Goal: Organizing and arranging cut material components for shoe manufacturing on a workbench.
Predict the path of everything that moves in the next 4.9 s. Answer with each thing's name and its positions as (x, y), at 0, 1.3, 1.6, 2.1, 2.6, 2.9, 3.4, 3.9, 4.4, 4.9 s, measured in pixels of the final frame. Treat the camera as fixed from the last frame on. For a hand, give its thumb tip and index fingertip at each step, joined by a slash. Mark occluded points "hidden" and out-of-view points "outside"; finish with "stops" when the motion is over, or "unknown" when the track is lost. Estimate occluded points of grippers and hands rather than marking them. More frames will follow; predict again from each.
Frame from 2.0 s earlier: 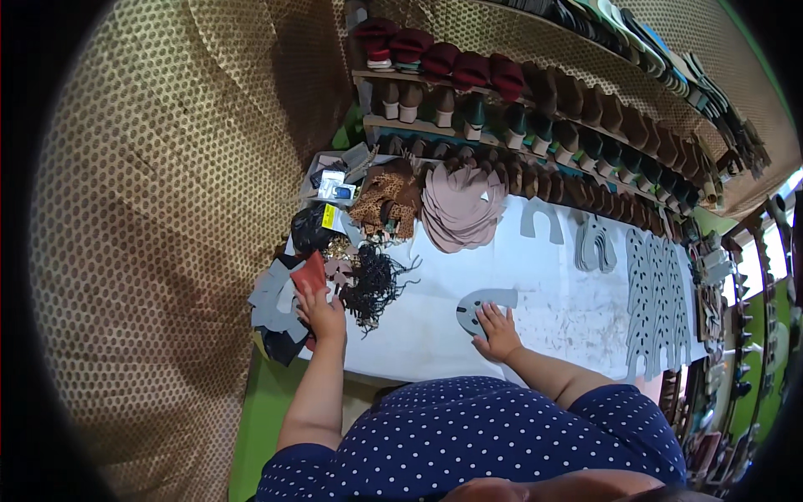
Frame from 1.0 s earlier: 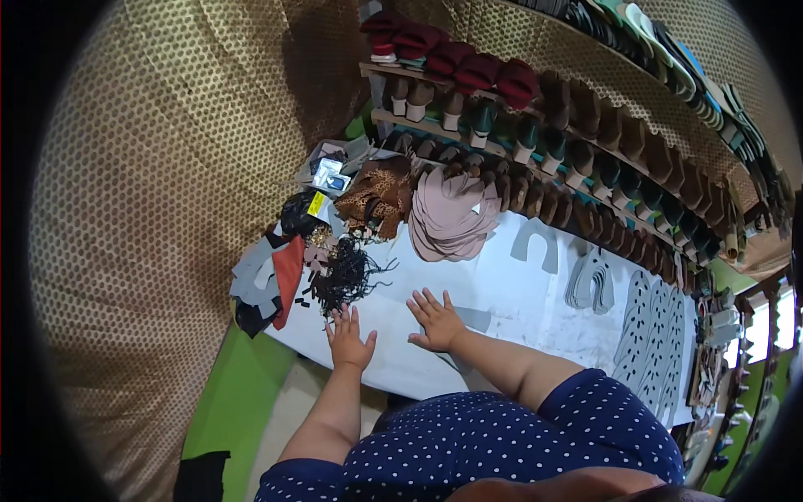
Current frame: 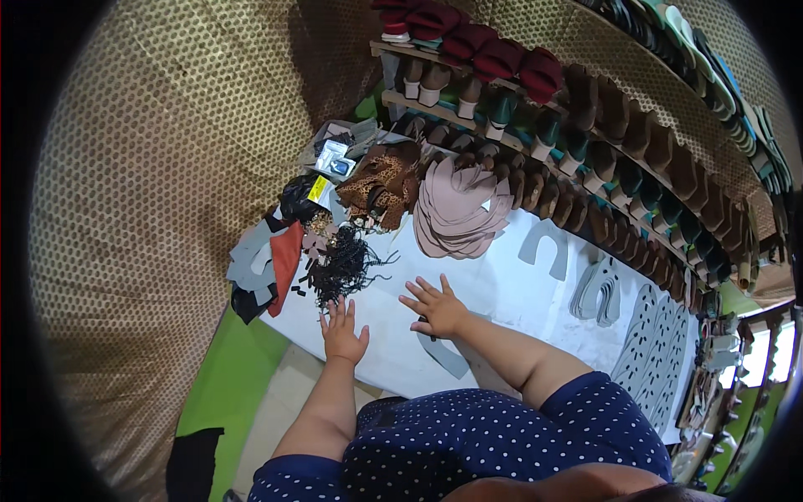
gray U-shaped shoe upper with black loop: (442, 341) (442, 341) (442, 341) (442, 341) (442, 341) (442, 341) (442, 341) (442, 341) (441, 321) (438, 327)

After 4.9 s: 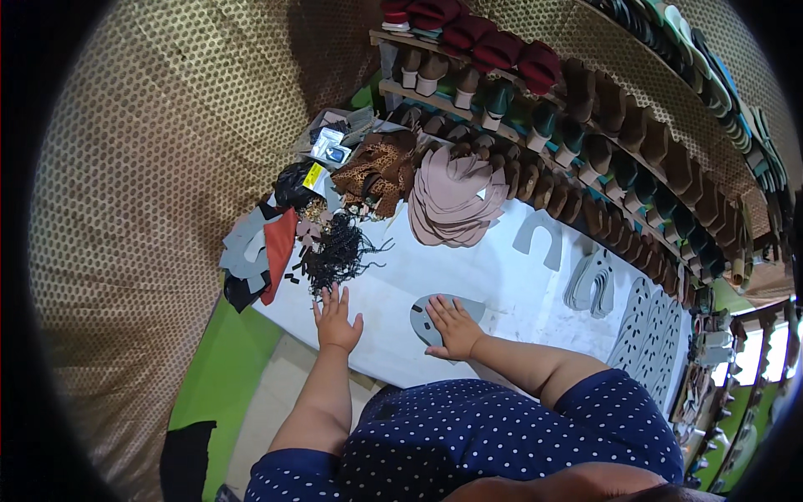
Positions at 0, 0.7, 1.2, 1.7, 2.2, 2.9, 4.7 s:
gray U-shaped shoe upper with black loop: (433, 312) (431, 319) (433, 328) (481, 330) (634, 288) (593, 271) (597, 271)

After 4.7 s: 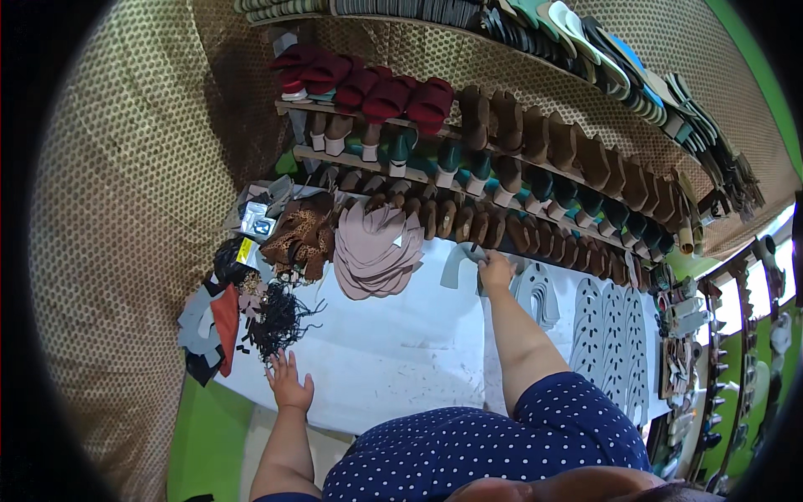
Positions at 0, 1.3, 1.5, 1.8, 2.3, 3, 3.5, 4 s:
gray U-shaped shoe upper: (464, 257) (468, 258) (472, 257) (451, 267) (408, 355) (387, 348) stops
right hand: (481, 264)/(488, 254) (477, 263)/(500, 252) (482, 261)/(493, 253) (462, 268)/(463, 264) (413, 335)/(407, 328) (366, 379)/(364, 345) (375, 373)/(371, 345) (378, 375)/(372, 346)

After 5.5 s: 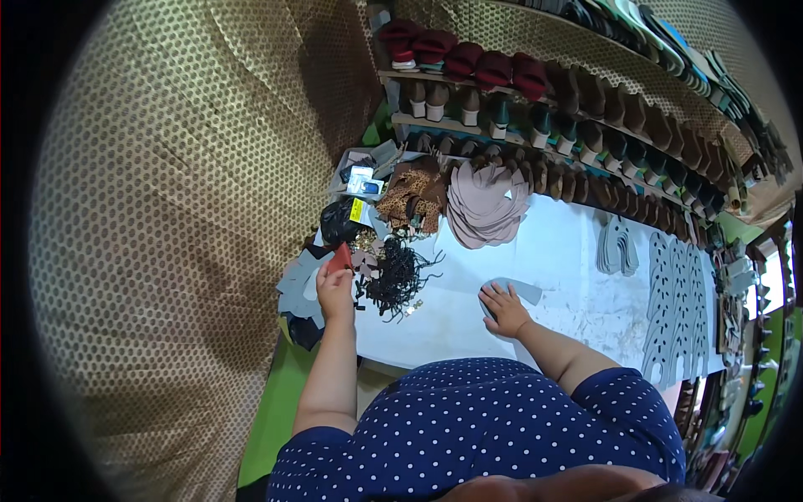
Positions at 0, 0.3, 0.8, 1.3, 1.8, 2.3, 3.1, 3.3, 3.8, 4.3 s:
gray U-shaped shoe upper: (502, 290) (502, 289) (500, 291) (487, 299) (490, 300) stops
small black strip: (350, 271) (396, 287) (479, 312) (493, 291) (494, 293) (492, 294) (489, 295) (487, 296) (481, 295) (493, 291)
left hand: (347, 272)/(346, 271) (408, 292)/(403, 289) (477, 321)/(475, 313) (479, 329)/(478, 303) (489, 323)/(493, 296) (486, 318)/(492, 295) (489, 304)/(483, 302) (486, 300)/(484, 297) (487, 298)/(480, 298) (496, 294)/(490, 297)
right hand: (487, 321)/(480, 294) (478, 319)/(476, 291) (482, 321)/(482, 317) (500, 290)/(500, 288) (497, 292)/(499, 291) (503, 303)/(497, 295) (505, 310)/(495, 295) stops

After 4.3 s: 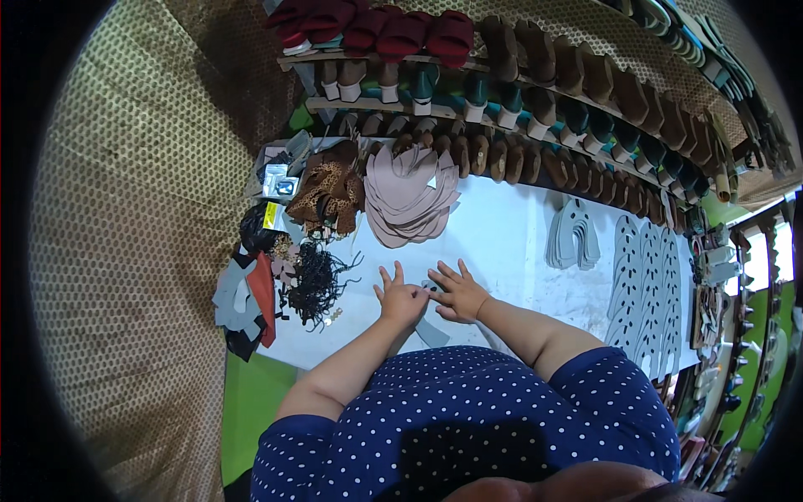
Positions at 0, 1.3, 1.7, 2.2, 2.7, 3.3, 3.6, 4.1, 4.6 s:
left hand: (427, 294)/(423, 296) (423, 296)/(419, 296) (425, 295)/(421, 294) (418, 292)/(411, 294) (414, 298)/(406, 296) (414, 299)/(407, 296) (414, 298)/(408, 296) (420, 298)/(417, 297) (427, 300)/(425, 297)
right hand: (440, 310)/(429, 293) (445, 304)/(430, 295) (444, 302)/(430, 295) (443, 300)/(437, 279) (431, 295)/(430, 287) (430, 292)/(432, 292) (429, 292)/(429, 287) (440, 310)/(427, 294) (442, 310)/(433, 292)

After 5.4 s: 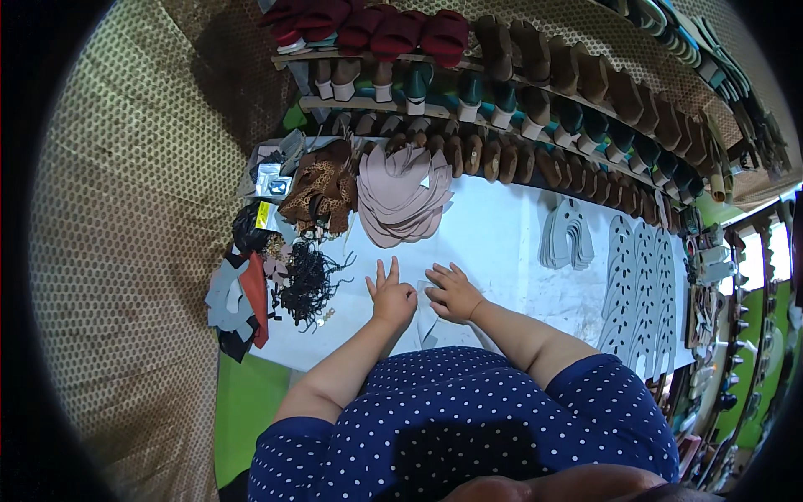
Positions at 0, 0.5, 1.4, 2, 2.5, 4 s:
gray U-shaped shoe upper: (425, 306) (424, 300) (421, 299) (416, 300) (403, 289) (405, 290)
small black strip: hidden (413, 296) (412, 297) (412, 292) (386, 284) (393, 283)
left hand: (414, 296)/(413, 297) (410, 298)/(410, 299) (395, 295)/(394, 291) (411, 292)/(404, 293) (387, 289)/(379, 272) (279, 301)/(276, 296)
right hand: (434, 305)/(429, 292) (433, 306)/(428, 284) (433, 302)/(428, 273) (431, 303)/(428, 274) (434, 296)/(433, 269) (440, 291)/(440, 266)

